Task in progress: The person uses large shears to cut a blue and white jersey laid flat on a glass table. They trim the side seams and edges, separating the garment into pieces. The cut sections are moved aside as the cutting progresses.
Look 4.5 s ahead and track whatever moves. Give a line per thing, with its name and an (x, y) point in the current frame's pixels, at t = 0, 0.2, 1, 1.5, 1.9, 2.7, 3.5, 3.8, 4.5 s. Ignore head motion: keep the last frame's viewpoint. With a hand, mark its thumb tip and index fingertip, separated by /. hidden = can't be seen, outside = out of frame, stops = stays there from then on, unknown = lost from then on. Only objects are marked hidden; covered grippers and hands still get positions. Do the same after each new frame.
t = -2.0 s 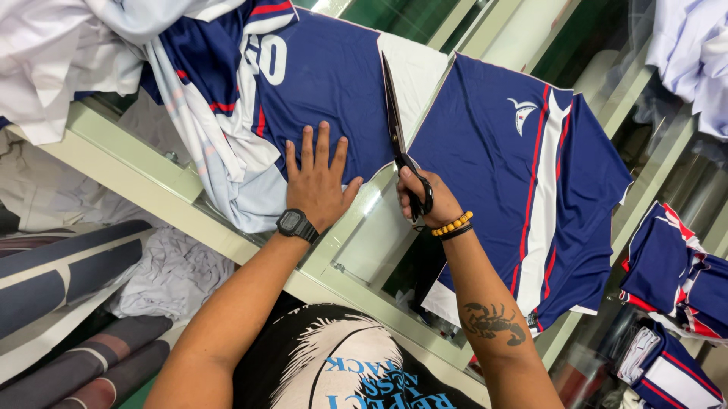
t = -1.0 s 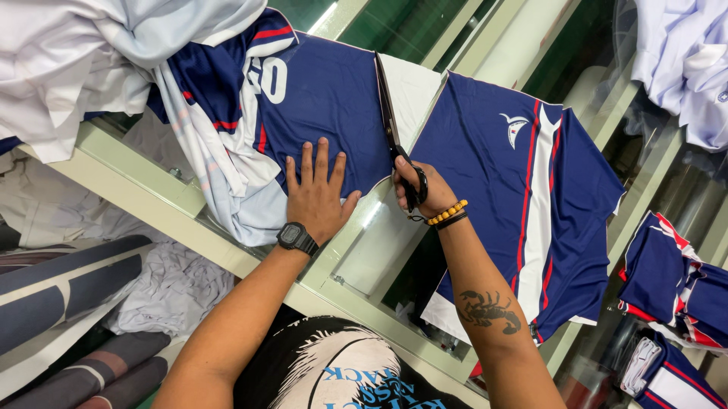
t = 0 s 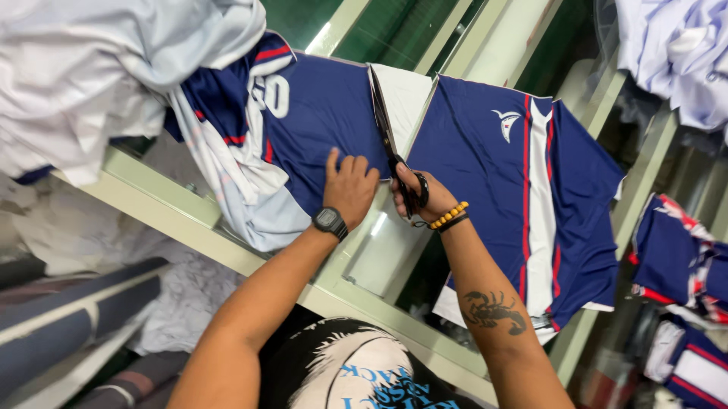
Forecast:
large black shears: (392, 153) (385, 156) (340, 144) (338, 130) (340, 129) (339, 124) (351, 200) (401, 303) (544, 379)
crumpled navy and white jersey fabric with lettering: (262, 131) (235, 107) (225, 85) (228, 93) (229, 97) (225, 94) (231, 85) (255, 72) (255, 72)
white triangular fabric scrap: (404, 105) (404, 105) (404, 105) (404, 105) (404, 105) (404, 105) (404, 105) (396, 186) hidden
left hand: (377, 183)/(373, 175) (344, 126)/(339, 127) (350, 83)/(351, 63) (340, 85)/(338, 67) (339, 88)/(339, 70) (340, 87)/(338, 68) (356, 91)/(356, 61) (387, 202)/(391, 203) (498, 269)/(526, 266)
right hand: (397, 160)/(391, 184) (390, 167)/(385, 192) (332, 159)/(320, 178) (324, 140)/(317, 165) (326, 138)/(320, 164) (324, 132)/(319, 157) (329, 224)/(328, 236) (360, 316)/(368, 328) (518, 397)/(529, 399)

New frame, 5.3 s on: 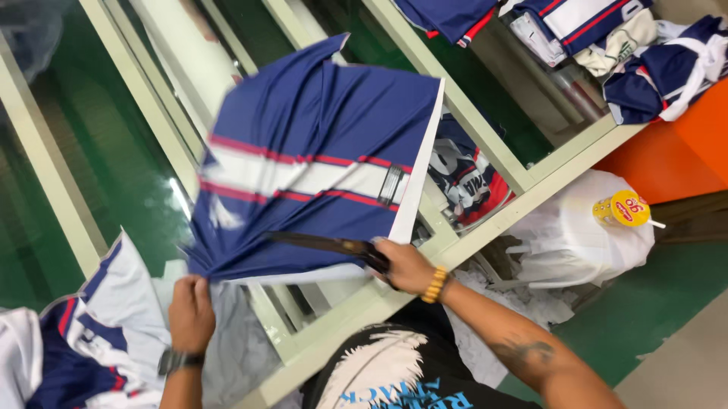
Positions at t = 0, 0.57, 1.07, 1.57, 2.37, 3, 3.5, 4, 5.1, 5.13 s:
large black shears: (347, 247) outside (431, 19) (339, 99) (440, 179) (343, 174) (242, 91) outside (450, 127) (451, 125)
navy jersey panel with white and red stripe: (318, 176) (392, 146) (334, 145) (111, 140) (200, 174) (313, 260) (451, 98) (268, 87) (339, 136) (340, 135)
left hand: (209, 276)/(209, 276) (310, 266)/(317, 253) (213, 196)/(215, 183) outside (293, 139)/(306, 135) (288, 256)/(273, 217) (455, 195)/(450, 158) (257, 184)/(259, 181) (362, 296)/(335, 276) (363, 297)/(336, 278)
right hand: (376, 269)/(379, 260) outside unknown

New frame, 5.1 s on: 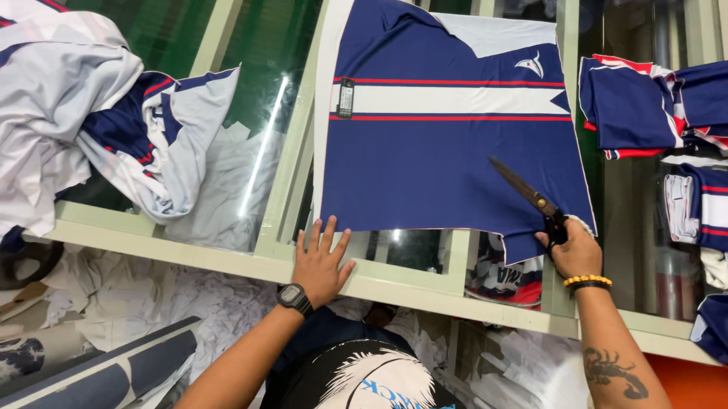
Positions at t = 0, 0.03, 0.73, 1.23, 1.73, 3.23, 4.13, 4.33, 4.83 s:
large black shears: (540, 204) (542, 204) (473, 360) (486, 333) (495, 314) (319, 298) stops
navy jersey panel with white and red stripe: (449, 131) (450, 132) (378, 118) (439, 94) (426, 74) (249, 136) stops
left hand: (353, 263)/(348, 230) (352, 265)/(347, 231) (360, 253)/(365, 220) (389, 10)/outside outside (308, 233)/(307, 230) (307, 235)/(307, 230) (307, 236)/(307, 230) (312, 229)/(310, 227)
right hand: (532, 231)/(558, 223) (533, 232)/(559, 224) (427, 389)/(428, 367) unknown

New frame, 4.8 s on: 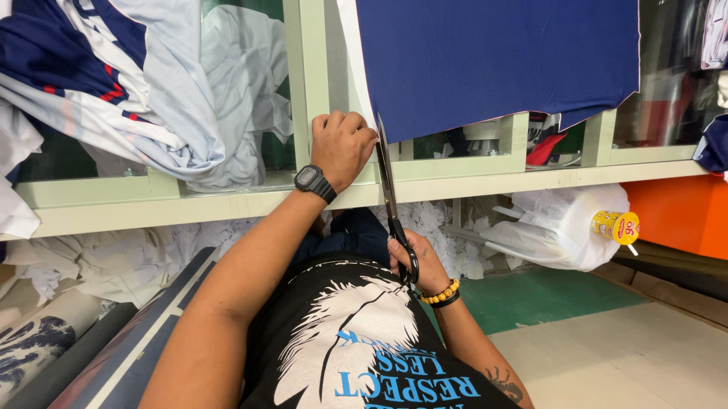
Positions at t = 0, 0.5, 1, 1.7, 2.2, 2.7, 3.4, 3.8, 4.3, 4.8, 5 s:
large black shears: (392, 210) (389, 188) (388, 184) (386, 185) (385, 176) (382, 161) (379, 157) (376, 139) (373, 129) (371, 114) (369, 112)
long white fabric edge strip: (354, 59) (354, 59) (353, 57) (352, 55) (350, 46) (350, 47) (345, 36) (345, 36) (340, 28) stops
left hand: (374, 142)/(372, 139) (368, 141)/(365, 141) (368, 142)/(365, 141) (367, 142)/(363, 142) (343, 136)/(338, 137) (342, 137)/(337, 137) (315, 130)/(309, 130) (312, 130)/(307, 130) (296, 125)/(291, 126) stops
right hand: (389, 241)/(389, 252) (388, 217)/(388, 230) (386, 213)/(387, 227) (383, 214)/(387, 228) (388, 204)/(386, 220) (384, 187)/(382, 203) (382, 180)/(379, 199) (378, 162)/(375, 181) (377, 152)/(375, 173) (371, 132)/(370, 157) (369, 132)/(368, 156)

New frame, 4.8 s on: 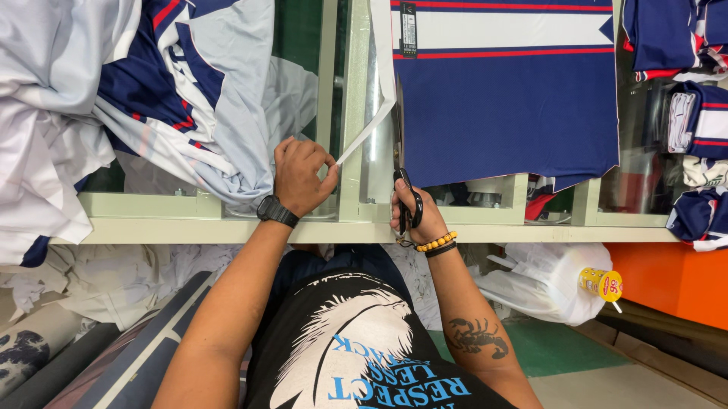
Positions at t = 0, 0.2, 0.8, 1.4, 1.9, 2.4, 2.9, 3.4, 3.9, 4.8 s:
large black shears: (400, 162) (399, 161) (400, 142) (399, 139) (399, 120) (401, 111) (400, 97) (396, 89) (398, 72) (400, 72)
long white fabric edge strip: (388, 93) (387, 93) (385, 77) (382, 71) (384, 60) (385, 60) (379, 46) (377, 38) (377, 24) outside
left hand: (337, 167)/(331, 168) (336, 167)/(330, 168) (321, 164)/(317, 165) (322, 165)/(316, 165) (321, 164)/(315, 165) (320, 165)/(315, 165) (302, 159)/(297, 160) (302, 160)/(297, 159) (289, 154)/(286, 153) outside
right hand: (399, 178)/(394, 199) (398, 178)/(393, 198) (399, 157)/(394, 181) (393, 153)/(394, 175) (404, 129)/(394, 157) (404, 123)/(396, 151) (403, 107)/(396, 138) (391, 100)/(392, 128) (400, 74)/(394, 107) (404, 86)/(398, 113)

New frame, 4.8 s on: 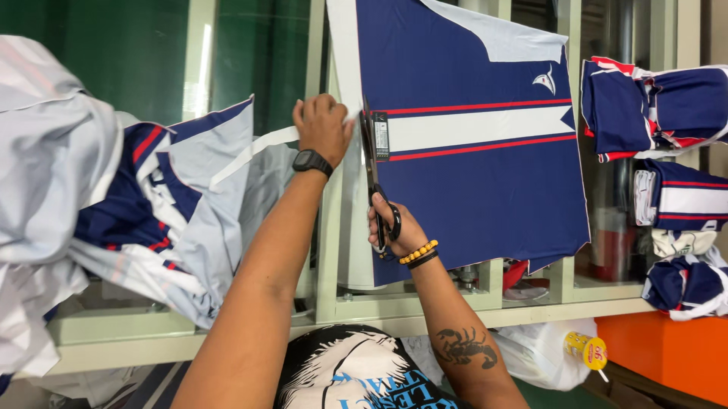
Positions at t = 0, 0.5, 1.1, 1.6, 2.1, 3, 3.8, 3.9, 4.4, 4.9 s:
large black shears: (373, 180) (370, 159) (368, 159) (368, 139) (366, 137) (365, 114) (363, 98) (362, 95) (363, 92) (365, 80)
long white fabric edge strip: (350, 105) (349, 101) (348, 99) (346, 96) (345, 95) (345, 77) (342, 72) stops
left hand: (357, 114)/(349, 106) (349, 112)/(343, 112) (346, 112)/(341, 112) (344, 113)/(340, 111) (345, 114)/(341, 108) (346, 85)/(345, 57) (343, 86)/(342, 60) (343, 86)/(341, 60) (344, 87)/(341, 63) (346, 30)/outside
right hand: (377, 194)/(372, 215) (373, 174)/(369, 196) (365, 176)/(367, 197) (370, 152)/(366, 176) (358, 152)/(366, 175) (365, 126)/(361, 154) (366, 109)/(363, 140) (366, 104)/(362, 135) (359, 103)/(362, 128) (366, 91)/(364, 121)

